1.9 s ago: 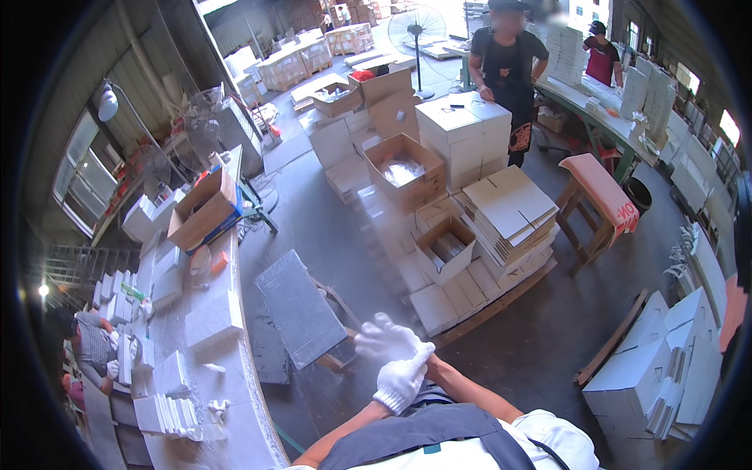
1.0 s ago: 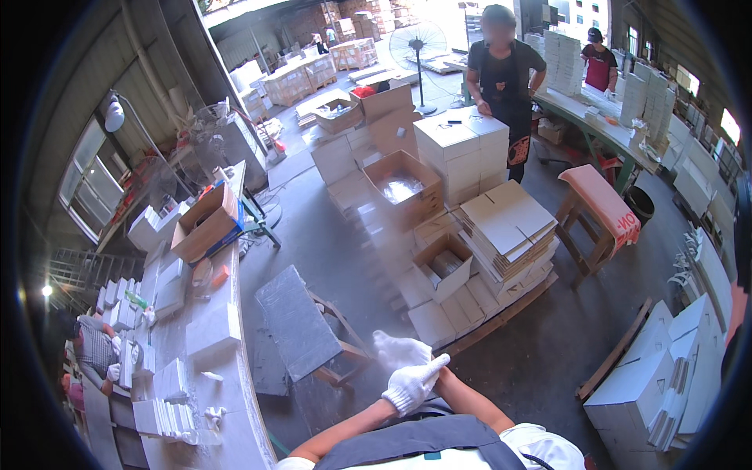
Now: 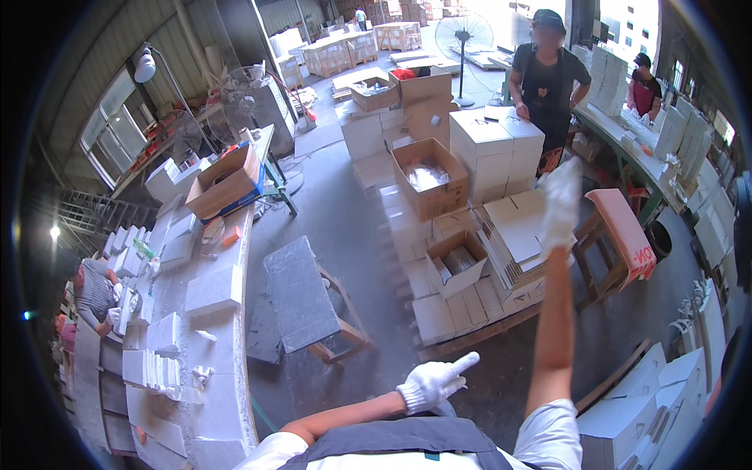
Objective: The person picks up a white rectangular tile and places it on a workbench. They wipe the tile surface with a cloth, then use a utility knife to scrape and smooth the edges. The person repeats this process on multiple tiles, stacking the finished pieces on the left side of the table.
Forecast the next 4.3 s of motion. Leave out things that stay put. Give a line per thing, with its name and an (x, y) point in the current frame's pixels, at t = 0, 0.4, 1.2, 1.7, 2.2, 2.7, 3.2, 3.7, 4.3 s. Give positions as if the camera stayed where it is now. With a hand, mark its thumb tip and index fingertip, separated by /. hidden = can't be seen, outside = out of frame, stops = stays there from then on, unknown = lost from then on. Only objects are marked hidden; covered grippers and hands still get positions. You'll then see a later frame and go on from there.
gray-topped wooden bench: (298, 294) (298, 294) (298, 294) (298, 294) (298, 294) (298, 294) (299, 290) (302, 287) (328, 287)
left hand: (461, 380)/(473, 351) (420, 375)/(418, 361) (365, 373)/(372, 366) (285, 341)/(290, 335) (239, 288)/(230, 280) stops
right hand: (537, 181)/(555, 161) (480, 270)/(466, 286) (411, 341)/(409, 342) (386, 344)/(378, 349) (363, 330)/(373, 330) (350, 322)/(361, 319) (331, 327)/(343, 328) (339, 322)/(350, 327) (360, 336)/(367, 340)

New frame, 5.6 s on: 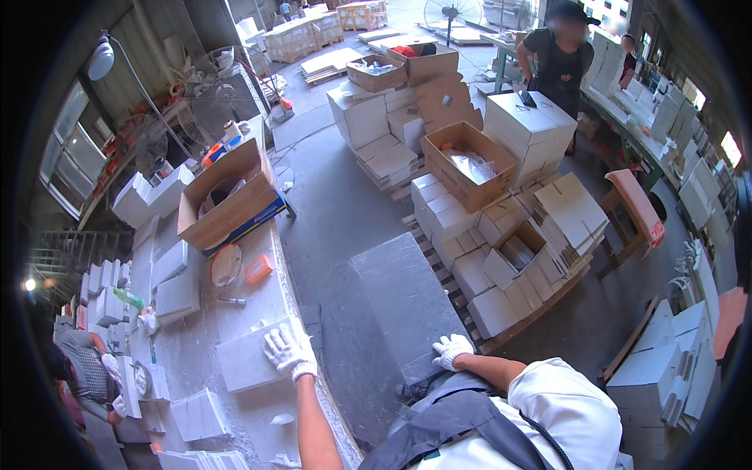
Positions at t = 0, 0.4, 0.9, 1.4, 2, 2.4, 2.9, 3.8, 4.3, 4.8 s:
gray-topped wooden bench: (411, 305) (410, 307) (409, 308) (409, 300) (401, 332) stops
left hand: (305, 338)/(281, 328) (323, 355)/(294, 339) (324, 354)/(295, 338) (327, 354)/(307, 335) (325, 354)/(305, 334) (326, 358)/(301, 331) (323, 352)/(301, 328) (325, 346)/(310, 329) (330, 355)/(311, 336) (280, 335)/(265, 334)
right hand: (435, 361)/(438, 348) (433, 366)/(436, 346) (436, 368)/(437, 345) (437, 356)/(442, 344) (314, 282)/(314, 274) (297, 339)/(284, 330) (337, 443)/(314, 441) (388, 417)/(369, 420) (357, 408)/(336, 417) (286, 307)/(270, 299)

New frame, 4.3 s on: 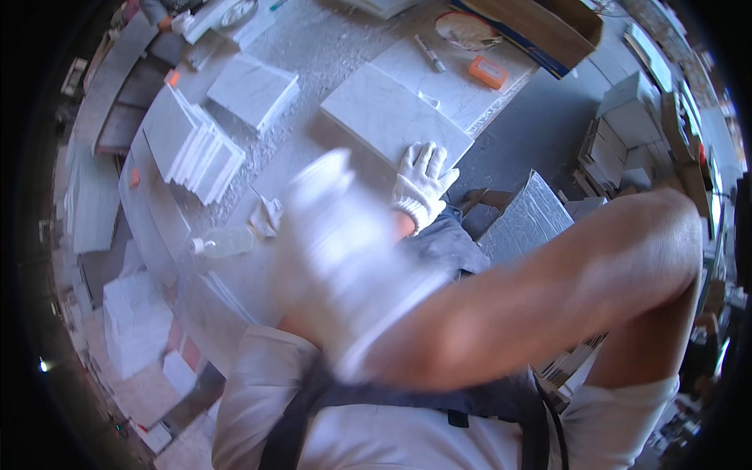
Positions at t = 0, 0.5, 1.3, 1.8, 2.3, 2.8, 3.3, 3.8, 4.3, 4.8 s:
gray-topped wooden bench: (523, 223) (523, 223) (523, 223) (523, 223) (460, 306) (465, 311) (474, 305) (476, 309) (457, 306) (442, 301)
left hand: (443, 203)/(454, 171) (437, 134)/(423, 113) (456, 190)/(440, 164) (436, 280)/(427, 276) (457, 282)/(452, 282) (461, 282)/(453, 282) (468, 263)/(457, 266) (470, 268)/(459, 271) (456, 261)/(445, 263) (448, 271)/(436, 267)
right hand: (453, 325)/(420, 298) (475, 129)/(473, 104) (449, 128)/(437, 114) (454, 127)/(441, 113) (452, 119)/(437, 106) (454, 118)/(444, 109) (456, 121)/(441, 110) (451, 117)/(442, 109) (449, 117)/(442, 109) (445, 112)/(436, 105)

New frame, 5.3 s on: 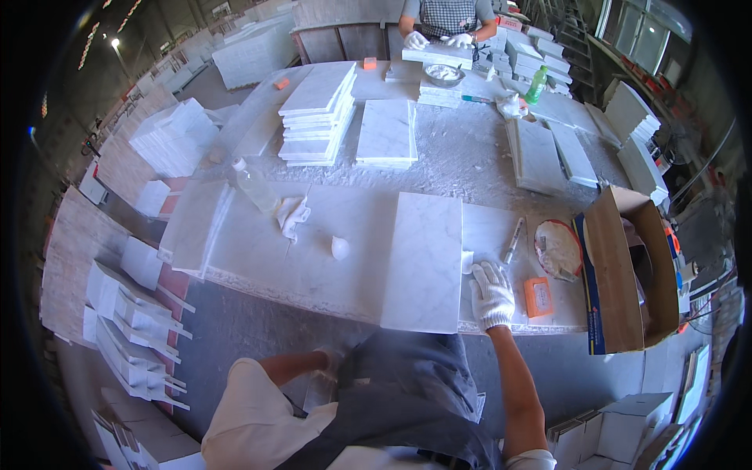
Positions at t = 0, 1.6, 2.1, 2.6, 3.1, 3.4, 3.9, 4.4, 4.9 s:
left hand: (342, 381)/(343, 369) (440, 338)/(434, 298) (515, 432)/(531, 416) (535, 437)/(545, 430) (541, 437)/(550, 431) (538, 434)/(546, 429) (539, 436)/(546, 431) (553, 457)/(558, 453) (553, 458)/(557, 454)
right hand: (472, 283)/(476, 271) (471, 295)/(476, 278) (462, 323)/(469, 287) (469, 316)/(471, 289) (467, 312)/(471, 289) (465, 313)/(470, 288) (470, 316)/(470, 288) (474, 316)/(471, 288) (467, 320)/(470, 288)

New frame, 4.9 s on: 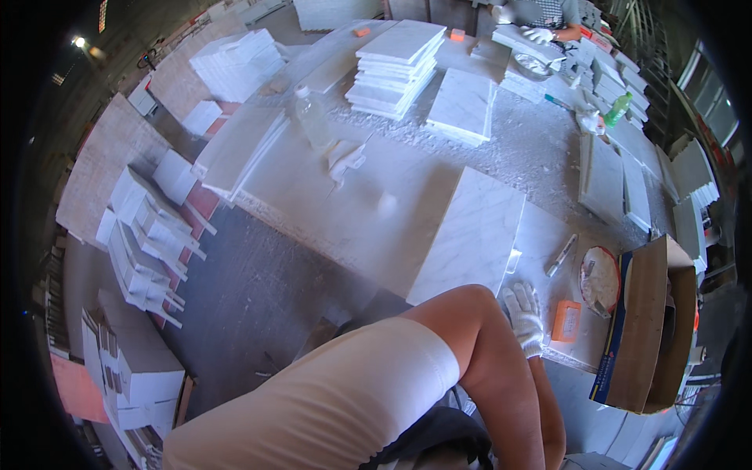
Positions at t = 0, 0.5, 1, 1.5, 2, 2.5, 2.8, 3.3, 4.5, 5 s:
white rectangular marble tile: (470, 239) (470, 239) (470, 239) (470, 239) (470, 239) (473, 247) (466, 245) (463, 246) (449, 227) (417, 77)
left hand: outside (522, 402)/(533, 392) (512, 236)/(517, 204) (398, 314)/(406, 302) (387, 281)/(392, 275) (418, 285)/(402, 268) (418, 268)/(402, 262) (416, 268)/(406, 264) (411, 222)/(410, 221) (386, 65)/(394, 71)
right hand: (491, 321)/(505, 289) (493, 318)/(507, 289) (501, 303)/(508, 288) (505, 351)/(501, 340) (489, 338)/(488, 319) (463, 343)/(486, 322) (445, 349)/(474, 321) (446, 350)/(457, 324) (486, 339)/(486, 320) (453, 287)/(478, 263)

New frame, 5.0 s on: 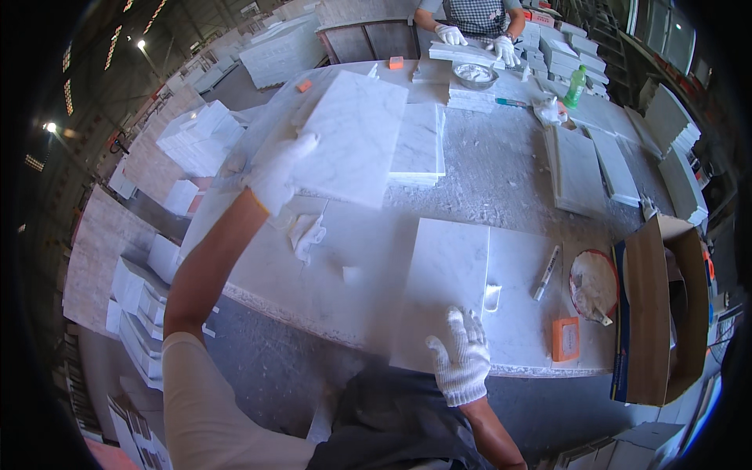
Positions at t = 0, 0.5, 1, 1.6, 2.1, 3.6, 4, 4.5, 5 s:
white rectangular marble tile: (349, 137) (334, 90) (335, 89) (336, 93) (336, 93) hidden hidden hidden hidden
left hand: (311, 139)/(324, 140) (308, 89)/(312, 90) (309, 86)/(304, 93) (370, 106)/(367, 97) (493, 336)/(509, 314) (468, 338)/(485, 309) (397, 382)/(400, 369) (402, 353)/(405, 335) (450, 343)/(451, 314)
right hand: (433, 341)/(454, 314) (423, 335)/(435, 308) (427, 340)/(433, 318) (425, 332)/(430, 310) (428, 378)/(426, 362) (523, 359)/(528, 344) (510, 369)/(529, 345) (508, 373)/(529, 345) (506, 375)/(528, 345)

